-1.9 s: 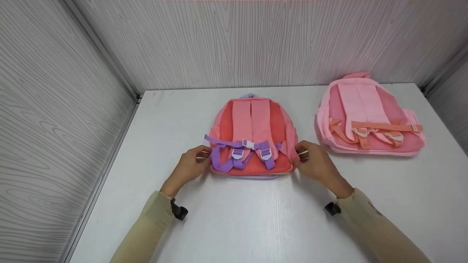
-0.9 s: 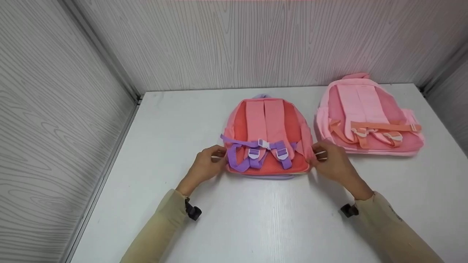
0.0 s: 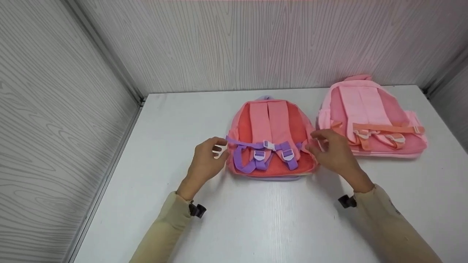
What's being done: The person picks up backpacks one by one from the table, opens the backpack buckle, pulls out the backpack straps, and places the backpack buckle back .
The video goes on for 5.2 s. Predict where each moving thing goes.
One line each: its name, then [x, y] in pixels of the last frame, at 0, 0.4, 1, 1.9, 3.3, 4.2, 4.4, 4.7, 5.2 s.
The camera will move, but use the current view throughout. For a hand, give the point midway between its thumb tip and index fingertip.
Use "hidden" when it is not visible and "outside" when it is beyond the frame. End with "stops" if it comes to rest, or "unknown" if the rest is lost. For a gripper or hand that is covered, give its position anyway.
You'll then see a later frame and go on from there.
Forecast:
left hand: [226, 144] [241, 136] [259, 138] [263, 141] stops
right hand: [305, 138] [285, 136] [270, 143] stops

